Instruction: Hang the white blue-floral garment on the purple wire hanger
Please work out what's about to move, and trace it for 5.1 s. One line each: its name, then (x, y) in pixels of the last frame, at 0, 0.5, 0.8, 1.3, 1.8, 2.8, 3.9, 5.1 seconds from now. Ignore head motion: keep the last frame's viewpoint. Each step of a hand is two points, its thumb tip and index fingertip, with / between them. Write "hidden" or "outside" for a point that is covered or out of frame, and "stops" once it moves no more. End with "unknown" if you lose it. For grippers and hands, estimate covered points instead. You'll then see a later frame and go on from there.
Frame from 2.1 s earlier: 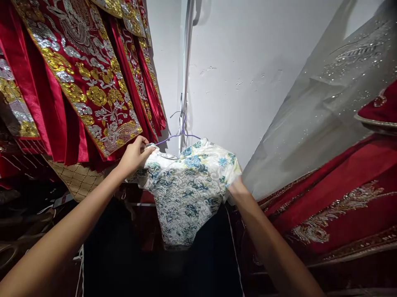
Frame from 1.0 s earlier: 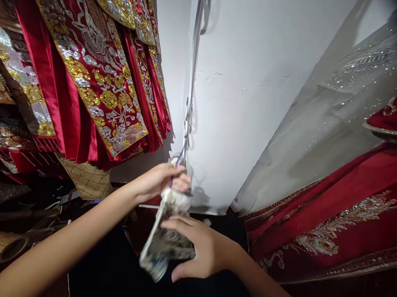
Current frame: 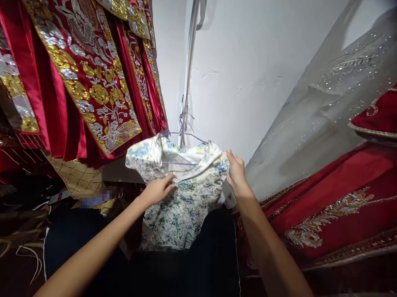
white blue-floral garment: (179, 191) (180, 181) (175, 184) (172, 184) (177, 182) (178, 185) (178, 190) (180, 199)
left hand: (175, 187)/(177, 181) (184, 207)/(178, 214) (181, 208)/(181, 207) (175, 209)/(174, 203) (178, 208)/(177, 215) (181, 159)/(181, 161) (155, 148)/(154, 147) (172, 201)/(166, 204)
right hand: (227, 150)/(224, 152) (176, 211)/(178, 208) (177, 209)/(177, 214) (174, 214)/(175, 220) (175, 214)/(176, 221) (189, 161)/(186, 152) (209, 182)/(211, 184) (185, 174)/(185, 173)

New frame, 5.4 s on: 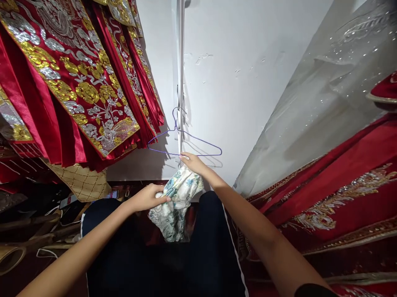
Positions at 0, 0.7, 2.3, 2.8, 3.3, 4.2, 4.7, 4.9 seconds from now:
white blue-floral garment: (177, 201) (177, 195) (186, 182) (187, 183) (188, 175) (188, 190) (182, 176) (170, 180)
purple wire hanger: (182, 142) (187, 149) (175, 138) (177, 135) (155, 137) (202, 139) (183, 137) (182, 137)
left hand: (170, 200)/(168, 202) (152, 156)/(156, 156) (151, 140)/(154, 143) (152, 146)/(150, 143) (156, 141)/(154, 143) unknown
right hand: (179, 158)/(179, 156) (194, 166)/(203, 172) (211, 136)/(201, 152) (233, 137)/(216, 142) (214, 132)/(195, 132) (239, 148)/(231, 153) (229, 163)/(231, 156) (195, 190)/(191, 189)

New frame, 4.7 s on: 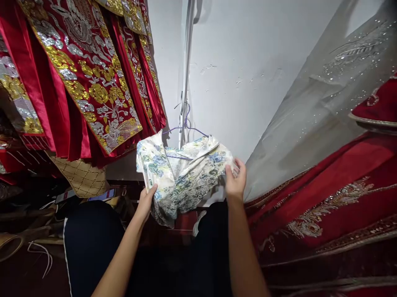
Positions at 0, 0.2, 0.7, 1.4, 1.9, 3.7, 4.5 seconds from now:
white blue-floral garment: (181, 177) (169, 181) (161, 182) (183, 176) (174, 174) (195, 213) (180, 221)
left hand: (158, 186)/(158, 183) (158, 194)/(160, 191) (155, 201)/(143, 193) (177, 202)/(176, 204) (179, 187)/(180, 185) (192, 219)/(199, 222) (171, 204)/(158, 214)
right hand: (226, 168)/(228, 162) (192, 191)/(189, 191) (182, 193)/(186, 202) (180, 177)/(177, 184) (190, 143)/(186, 148) unknown

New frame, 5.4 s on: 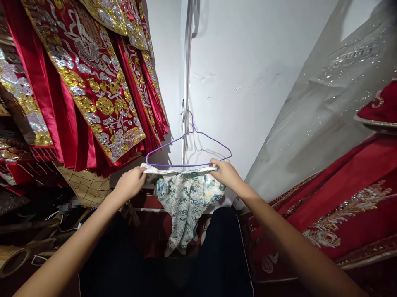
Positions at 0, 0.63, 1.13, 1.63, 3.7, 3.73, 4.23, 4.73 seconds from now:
white blue-floral garment: (185, 200) (180, 201) (186, 197) (184, 194) (190, 193) (189, 192) (188, 171) (184, 235)
purple wire hanger: (190, 149) (190, 149) (190, 149) (190, 149) (187, 141) (188, 140) (195, 120) (169, 166)
left hand: (146, 174)/(148, 176) (147, 168)/(147, 168) (150, 170)/(151, 170) (154, 169)/(153, 164) (150, 150)/(152, 150) (149, 151)/(150, 151) (143, 142)/(141, 136) (180, 181)/(181, 175)

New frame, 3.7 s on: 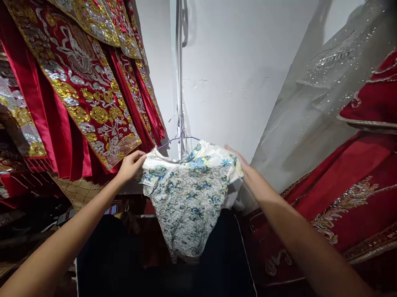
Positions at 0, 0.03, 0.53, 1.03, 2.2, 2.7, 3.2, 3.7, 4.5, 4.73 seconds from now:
white blue-floral garment: (187, 196) (186, 196) (184, 175) (180, 241) (183, 193) (180, 191) (177, 186) (178, 186) (177, 193) (176, 192)
purple wire hanger: (182, 144) (182, 144) (188, 125) (164, 171) hidden (178, 156) stops
left hand: (146, 155)/(148, 155) (145, 157)/(146, 157) (138, 148)/(136, 141) (176, 186)/(176, 179) (168, 186)/(170, 172) (187, 200)/(186, 205) (190, 218)/(197, 218) (185, 203)/(181, 199) (187, 169)/(189, 154) (182, 170)/(185, 149)

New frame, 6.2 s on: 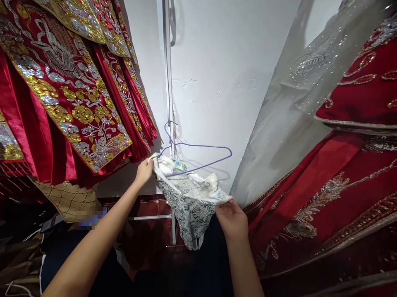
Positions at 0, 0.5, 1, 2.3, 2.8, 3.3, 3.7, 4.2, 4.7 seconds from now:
white blue-floral garment: (191, 200) (164, 224) (174, 228) (168, 204) (174, 198) (174, 197) (171, 188) (161, 233) (158, 199)
purple wire hanger: (185, 158) (185, 158) (185, 158) (185, 158) (168, 152) (168, 150) (145, 151) (152, 173) (174, 163)
left hand: (154, 162)/(156, 164) (144, 203)/(146, 200) (178, 236)/(181, 216) (139, 167)/(142, 166) (138, 159)/(143, 158) (139, 161)/(137, 161) (137, 159)/(135, 165) (166, 164)/(166, 162) unknown
right hand: (230, 198)/(233, 199) (186, 202)/(182, 196) unknown

